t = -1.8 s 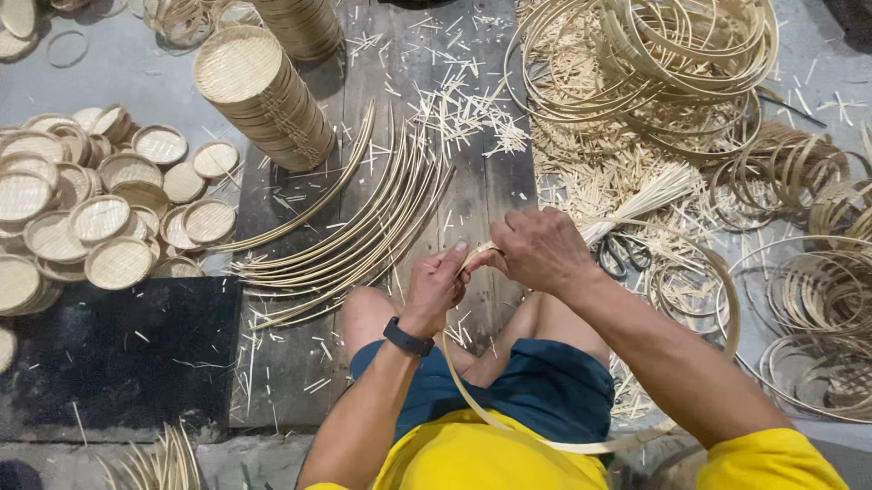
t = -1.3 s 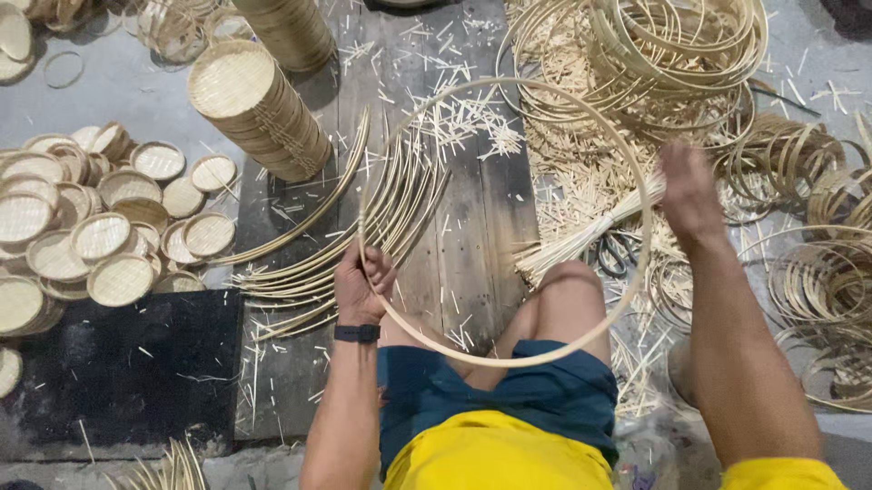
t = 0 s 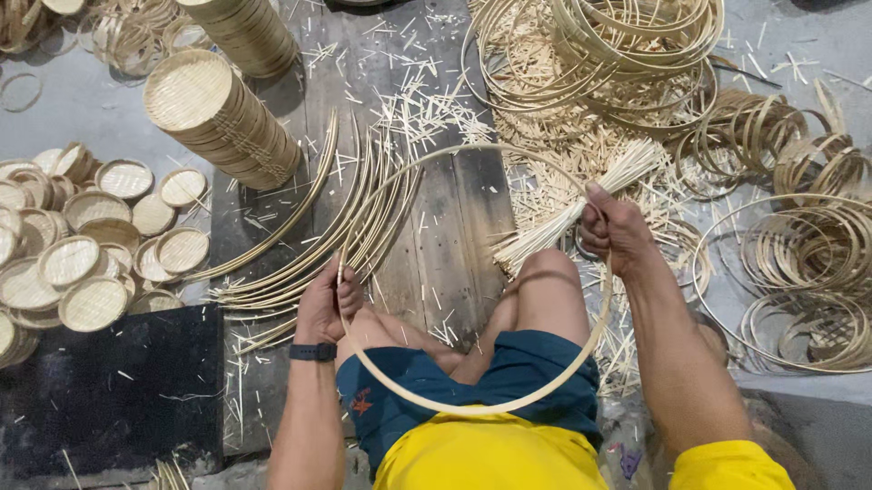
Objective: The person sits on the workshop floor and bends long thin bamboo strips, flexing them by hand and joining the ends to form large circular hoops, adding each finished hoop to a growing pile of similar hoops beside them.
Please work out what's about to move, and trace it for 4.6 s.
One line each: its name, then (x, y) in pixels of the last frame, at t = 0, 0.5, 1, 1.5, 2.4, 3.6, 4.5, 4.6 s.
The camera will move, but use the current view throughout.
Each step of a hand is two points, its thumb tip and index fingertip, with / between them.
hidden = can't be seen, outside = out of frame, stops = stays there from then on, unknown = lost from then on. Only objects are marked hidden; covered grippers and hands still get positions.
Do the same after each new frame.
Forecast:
large bamboo hoop: (474, 278) (471, 255) (482, 289) (465, 257) (457, 249) hidden hidden hidden
left hand: (336, 245)/(348, 271) (326, 244)/(343, 267) (352, 235)/(364, 254) (328, 220)/(352, 238) (326, 245)/(358, 255) (340, 299)/(327, 287) (395, 266)/(399, 260) (409, 265)/(413, 261)
right hand: (591, 180)/(594, 217) (603, 187)/(576, 214) (591, 192)/(602, 232) (616, 199)/(575, 216) (565, 244)/(559, 241) (537, 293)/(540, 288) (416, 343)/(412, 319) (403, 336)/(402, 323)

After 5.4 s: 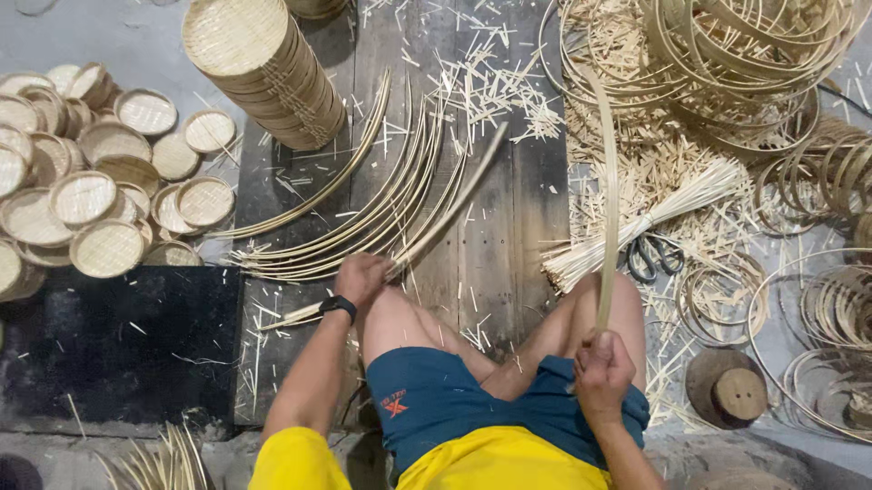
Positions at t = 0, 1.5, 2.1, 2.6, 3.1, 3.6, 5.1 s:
long flat bamboo strip: (612, 204) (581, 165) (607, 176) (870, 165) outside outside (472, 203)
long flat bamboo strip: (443, 220) (433, 262) hidden hidden hidden hidden hidden
long flat bamboo strip: hidden (505, 144) (470, 205) (562, 271) (550, 285) (545, 281) hidden
left hand: (398, 253)/(392, 251) (480, 279)/(484, 267) (473, 162)/(479, 123) (578, 272)/(587, 247) (639, 304)/(657, 279) (641, 304)/(661, 286) (386, 329)/(388, 318)
right hand: (604, 329)/(584, 341) (561, 303)/(545, 304) (572, 299)/(556, 292) (723, 227)/(728, 219) (804, 247)/(802, 238) (777, 248)/(785, 235) (537, 253)/(535, 249)

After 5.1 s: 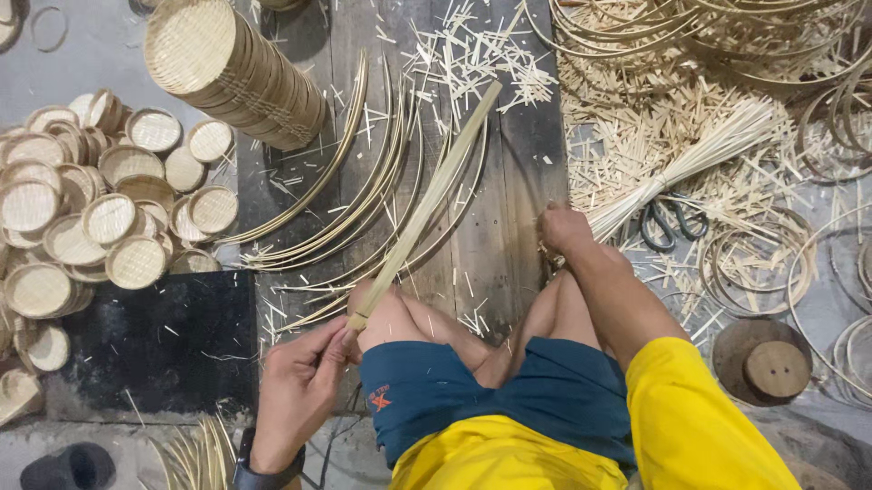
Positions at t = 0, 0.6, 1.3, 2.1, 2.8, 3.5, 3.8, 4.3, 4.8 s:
long flat bamboo strip: (433, 195) (445, 184) (503, 206) (528, 239) (538, 240) (548, 195) (509, 180) (614, 248) (570, 188)
long flat bamboo strip: hidden hidden (285, 417) (306, 413) (296, 415) (261, 403) (296, 377) (308, 387) (307, 354)
thin bamboo binding strip: (552, 253) (451, 304) (437, 325) (424, 281) (465, 334) (340, 225) (439, 299) (622, 42) (447, 305)
left hand: (352, 333)/(357, 321) (375, 310)/(385, 300) (416, 328)/(431, 317) (441, 324)/(443, 305) (435, 319)/(442, 314) (438, 312)/(443, 305) (418, 288)/(431, 269) (463, 343)/(470, 333) (447, 293)/(449, 288)
right hand: (537, 229)/(536, 224) (453, 310)/(446, 296) (447, 333)/(442, 322) (483, 302)/(482, 284) (512, 334)/(512, 347) (457, 331)/(453, 314) (449, 366)/(438, 361) (433, 257)/(426, 273) (442, 319)/(442, 312)

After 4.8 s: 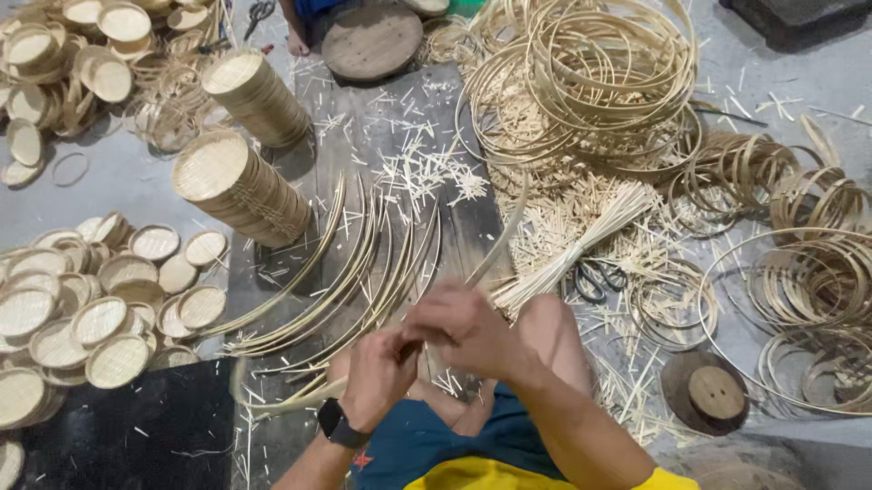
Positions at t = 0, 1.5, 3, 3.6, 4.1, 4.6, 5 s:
long flat bamboo strip: (501, 242) (555, 271) (557, 147) (429, 145) (447, 159) (462, 176) (476, 164)
long flat bamboo strip: (293, 402) (298, 421) (121, 346) outside outside (319, 421) (334, 403)
thin bamboo binding strip: (416, 338) (445, 355) (355, 276) (339, 261) (456, 304) (463, 315) (489, 218)
left hand: (417, 337)/(418, 333) (428, 372)/(435, 372) (342, 297)/(333, 282) (416, 284)/(422, 285) (449, 276)/(457, 285) (455, 277)/(467, 300) (462, 288)/(468, 314)
right hand: (410, 337)/(409, 330) (391, 301)/(393, 317) (353, 255)/(362, 256) (429, 291)/(429, 290) (459, 296)/(464, 292) (477, 283)/(470, 283) (463, 254)/(460, 266)

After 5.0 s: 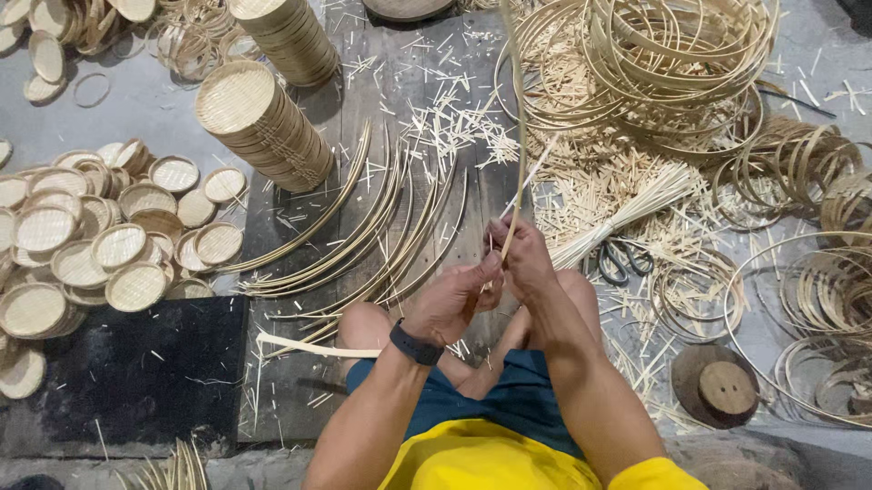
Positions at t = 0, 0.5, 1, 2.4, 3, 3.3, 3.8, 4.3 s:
long flat bamboo strip: (520, 122) (539, 131) (629, 94) (524, 268) (577, 334) (601, 328) (502, 321) (493, 322)
long flat bamboo strip: (347, 353) (343, 357) hidden (113, 156) (157, 234) (239, 316) (344, 352) (357, 350)
thin bamboo binding strip: (525, 184) (519, 199) (513, 167) (706, 198) (604, 250) (549, 278) (453, 326) (443, 337)
left hand: (487, 254)/(490, 281) (501, 258)/(500, 292) (495, 225)/(468, 206) (242, 258)/(280, 251) (122, 249)/(166, 225) (140, 213)/(173, 214) (407, 267)/(411, 279) (440, 281)/(441, 300)
right hand: (490, 219)/(486, 232) (498, 204)/(496, 218) (514, 146)/(507, 152) (642, 210)/(661, 192) (758, 180)/(777, 163) (707, 172)/(713, 159) (504, 277)/(466, 276) (496, 290)/(458, 290)

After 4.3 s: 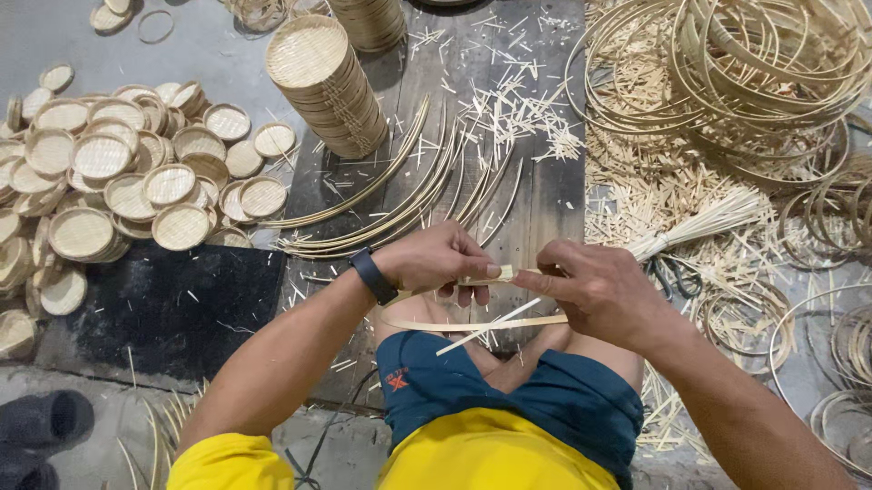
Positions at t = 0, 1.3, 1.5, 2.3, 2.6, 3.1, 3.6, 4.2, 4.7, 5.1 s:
long flat bamboo strip: (545, 320) (660, 320) (618, 340) (572, 347) (553, 349) (604, 278) (548, 227) (547, 242) (576, 266) (602, 254)
long flat bamboo strip: (402, 324) (368, 303) (385, 326) (397, 340) (399, 343) (425, 332) hidden hidden hidden hidden
thin bamboo binding strip: (490, 327) (673, 240) (541, 318) (507, 380) (531, 374) (561, 323) (531, 298) (517, 311) (500, 297) (489, 269)
left hand: (497, 270)/(493, 289) (378, 207)/(401, 203) (420, 236)/(441, 238) (491, 313)/(496, 324) (495, 323)/(496, 332) (482, 297)/(487, 311) (489, 296)/(500, 301) (483, 302)/(493, 312) (507, 318)/(513, 325) (510, 318)/(513, 333)
right hand: (552, 288)/(514, 281) (661, 221)/(654, 203) (584, 268)/(552, 263) (578, 327)/(532, 308) (566, 337)/(530, 319) (592, 323)/(597, 274) (565, 320)/(570, 308) (554, 330)/(558, 332) (508, 286)/(518, 278) (511, 298)/(517, 296)

